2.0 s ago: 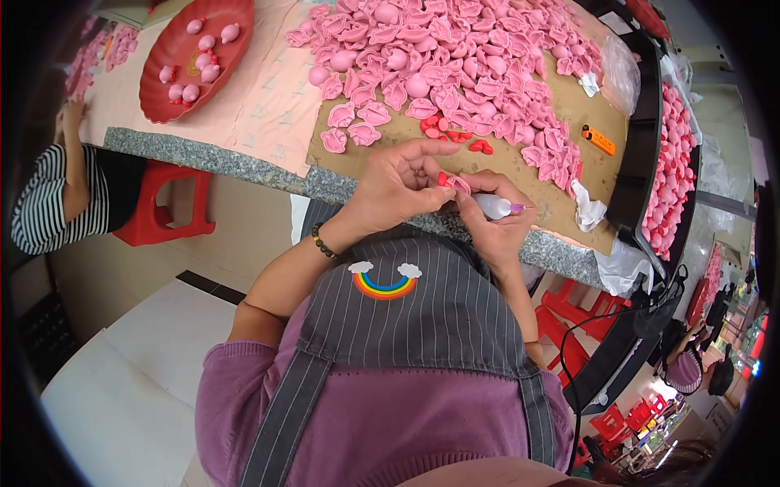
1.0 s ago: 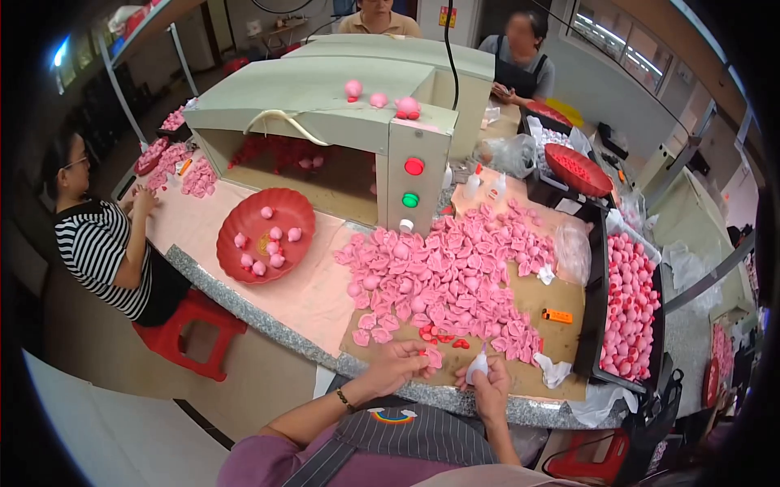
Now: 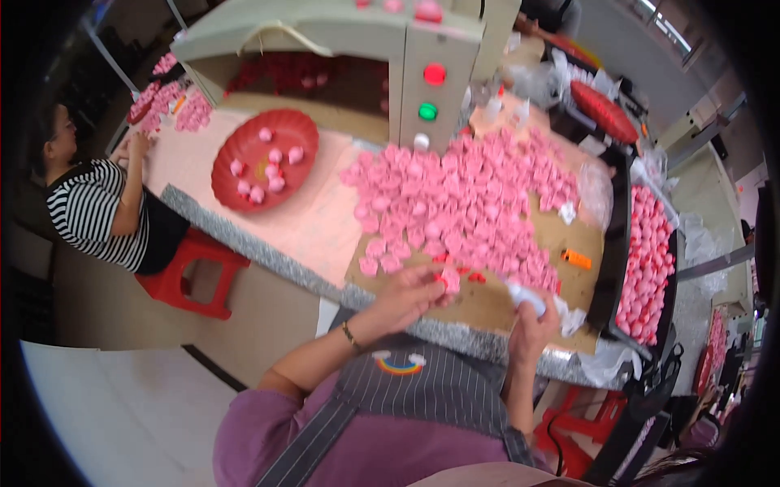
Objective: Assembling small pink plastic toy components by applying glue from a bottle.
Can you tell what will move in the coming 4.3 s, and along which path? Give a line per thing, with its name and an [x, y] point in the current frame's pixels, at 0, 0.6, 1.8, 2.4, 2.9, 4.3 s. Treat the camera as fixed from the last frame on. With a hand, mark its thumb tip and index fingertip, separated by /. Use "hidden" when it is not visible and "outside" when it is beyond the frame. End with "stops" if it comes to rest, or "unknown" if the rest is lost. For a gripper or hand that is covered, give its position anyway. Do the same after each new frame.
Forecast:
small glue bottle with purple tip: [526, 300] [508, 316] stops
pink plastic half shell: [451, 281] [457, 286] [462, 291] stops
red plastic toy feet: [440, 281] [446, 286] [450, 290] stops
left hand: [440, 285]/[453, 268] [445, 291]/[457, 273] [449, 296]/[461, 277] stops
right hand: [523, 302]/[526, 293] [493, 319]/[510, 306] [482, 317]/[500, 307] [481, 317]/[502, 306] [482, 317]/[502, 307] [489, 314]/[504, 306]

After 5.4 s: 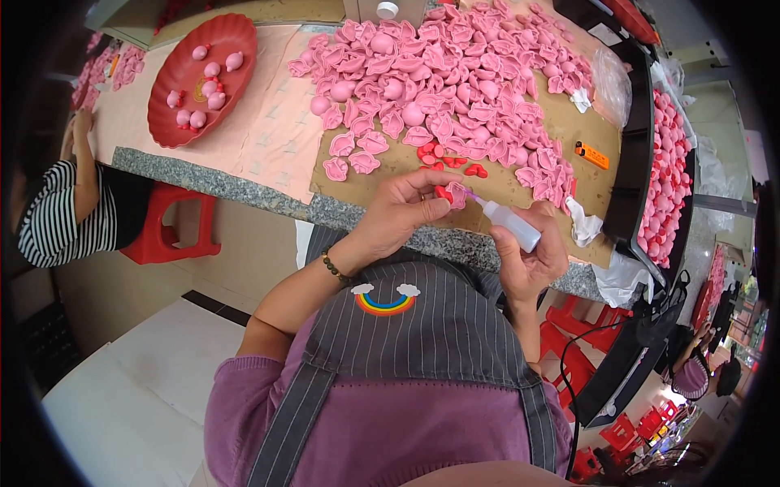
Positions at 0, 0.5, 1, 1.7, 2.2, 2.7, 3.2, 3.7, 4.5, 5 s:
pink plastic half shell: [457, 195] [450, 186] [445, 179] [448, 181] [448, 180] [446, 178] [446, 179] [446, 179] [450, 185] [449, 185]
red plastic toy feet: [444, 194] [437, 187] [431, 180] [435, 184] [435, 181] [432, 178] [434, 179] [433, 179] [437, 189] [438, 190]
left hand: [445, 203]/[458, 178] [437, 194]/[450, 169] [432, 185]/[446, 160] [437, 190]/[448, 162] [436, 187]/[448, 162] [432, 183]/[445, 160] [431, 183]/[446, 161] [431, 184]/[448, 161] [438, 201]/[448, 167] [438, 201]/[449, 168]

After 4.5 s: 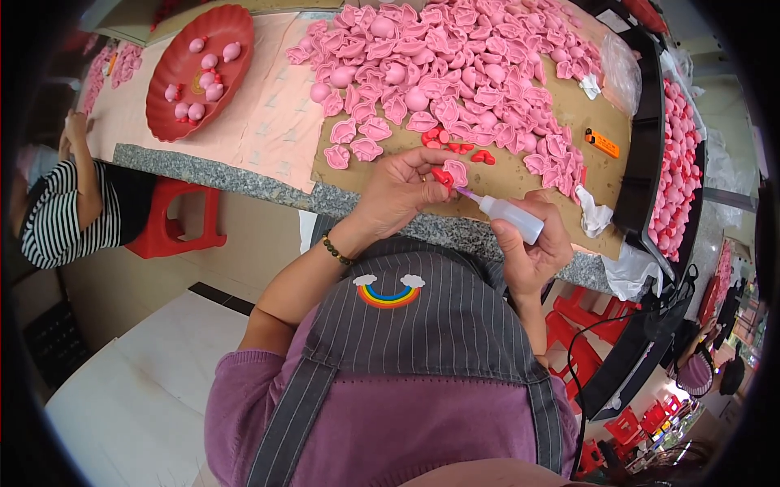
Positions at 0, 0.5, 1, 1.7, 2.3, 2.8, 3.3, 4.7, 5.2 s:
small glue bottle with purple tip: [512, 218] [511, 218] [518, 219] [525, 219] [518, 218] [544, 226] [601, 136] [527, 200] [529, 222]
pink plastic half shell: [456, 173] [455, 173] [457, 178] [451, 168] [453, 171] [451, 177] [451, 173] [470, 169] [474, 180]
red plastic toy feet: [442, 177] [443, 178] [444, 185] [438, 172] [440, 175] [437, 181] [436, 174] [455, 167] [463, 179]
pink plastic half shell: hidden hidden hidden hidden hidden hidden hidden [496, 177] [499, 192]
left hand: [443, 189]/[454, 155] [444, 189]/[454, 155] [449, 195]/[457, 160] [441, 187]/[453, 151] [441, 186]/[452, 152] [445, 194]/[453, 154] [434, 183]/[446, 157] [452, 174]/[471, 151] [458, 187]/[473, 161]
right hand: [495, 220]/[513, 206] [493, 218]/[512, 207] [502, 218]/[521, 207] [508, 222]/[525, 206] [500, 219]/[518, 208] [523, 228]/[542, 214] [579, 130]/[585, 120] [488, 192]/[498, 169] [489, 207]/[507, 184]

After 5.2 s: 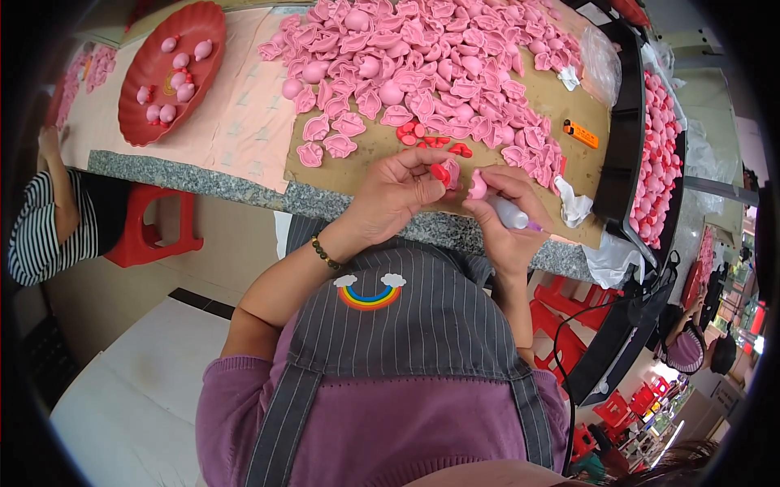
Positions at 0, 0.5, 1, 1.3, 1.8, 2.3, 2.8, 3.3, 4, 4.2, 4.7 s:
small glue bottle with purple tip: [509, 214] [499, 217] [500, 218] [499, 220] [491, 222] [491, 233] [487, 226] [478, 225] [471, 215] [465, 218] [464, 238]
pink plastic half shell: [451, 173] [456, 179] [458, 182] [458, 183] [456, 193] [457, 207] [450, 202] [435, 195] [435, 184] [431, 187] [433, 209]
red plastic toy feet: [440, 173] [448, 180] [450, 184] [451, 187] [460, 202] [464, 221] [461, 210] [444, 192] [438, 180] [441, 184] [442, 211]
pink plastic half shell: [478, 185] [466, 186] [465, 188] [465, 188] [467, 194] [466, 208] [462, 198] [451, 192] [449, 187] [446, 187] [445, 206]
left hand: [435, 181]/[450, 154] [443, 191]/[456, 162] [448, 198]/[460, 168] [451, 197]/[460, 170] [449, 204]/[457, 180] [449, 218]/[457, 199] [448, 212]/[453, 193] [428, 196]/[441, 175] [421, 183]/[433, 169] [425, 181]/[433, 166] [432, 213]/[436, 196]
right hand: [467, 201]/[486, 176] [459, 199]/[477, 178] [459, 199]/[476, 182] [459, 202]/[477, 184] [440, 213]/[470, 180] [438, 235]/[469, 195] [434, 226]/[466, 186] [427, 212]/[457, 176] [426, 200]/[456, 174] [430, 203]/[465, 191] [423, 228]/[457, 218]

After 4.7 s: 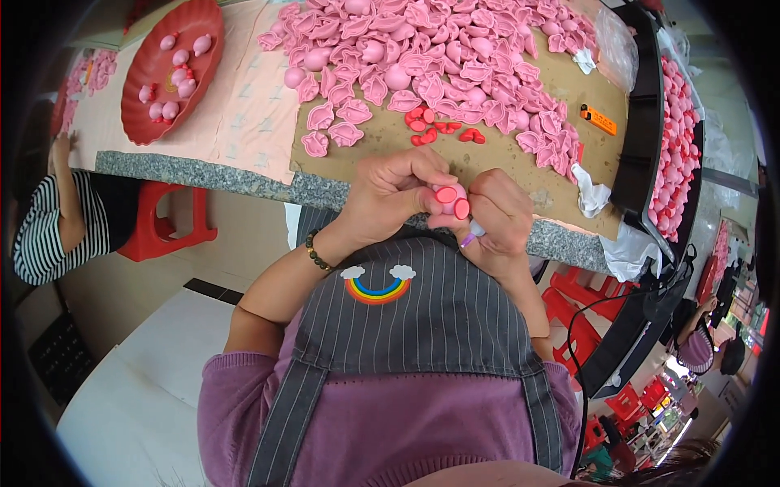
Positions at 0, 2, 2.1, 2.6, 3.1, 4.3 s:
small glue bottle with purple tip: [477, 229] [498, 212] [497, 209] [493, 213] [493, 212] [493, 218]
right hand: [433, 219]/[469, 208] [460, 204]/[459, 188] [461, 205]/[460, 191] [458, 211]/[458, 200] [458, 210]/[456, 200] [456, 221]/[468, 181]

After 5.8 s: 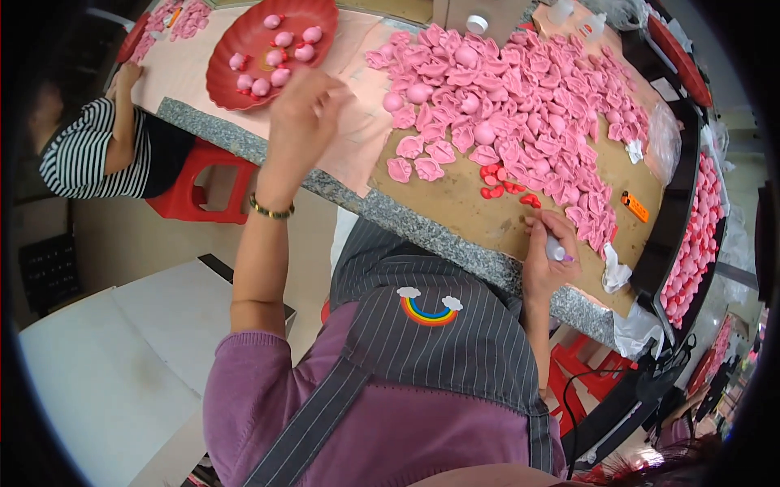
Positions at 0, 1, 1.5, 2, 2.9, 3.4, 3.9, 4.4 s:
small glue bottle with purple tip: [556, 250] [549, 260] [534, 259] [523, 261] [541, 254] [528, 258] stops
pink plastic half shell: [400, 169] [484, 214] [494, 222] [490, 225] [513, 227] stops
red plastic toy feet: [530, 201] [511, 234] [494, 234] [485, 237] [502, 235] [497, 224] stops
left hand: [340, 97]/[336, 85] [485, 212]/[493, 199] [490, 221]/[499, 211] [487, 220]/[495, 219] [496, 241]/[517, 210] [491, 236]/[505, 206] [492, 233]/[505, 216] [496, 234]/[507, 218]
right hand: [539, 222]/[541, 214] [518, 242]/[524, 235] [499, 242]/[506, 237] [489, 243]/[497, 239] [522, 230]/[529, 223] [512, 233]/[513, 220] [512, 238]/[516, 227] [512, 238]/[515, 227]

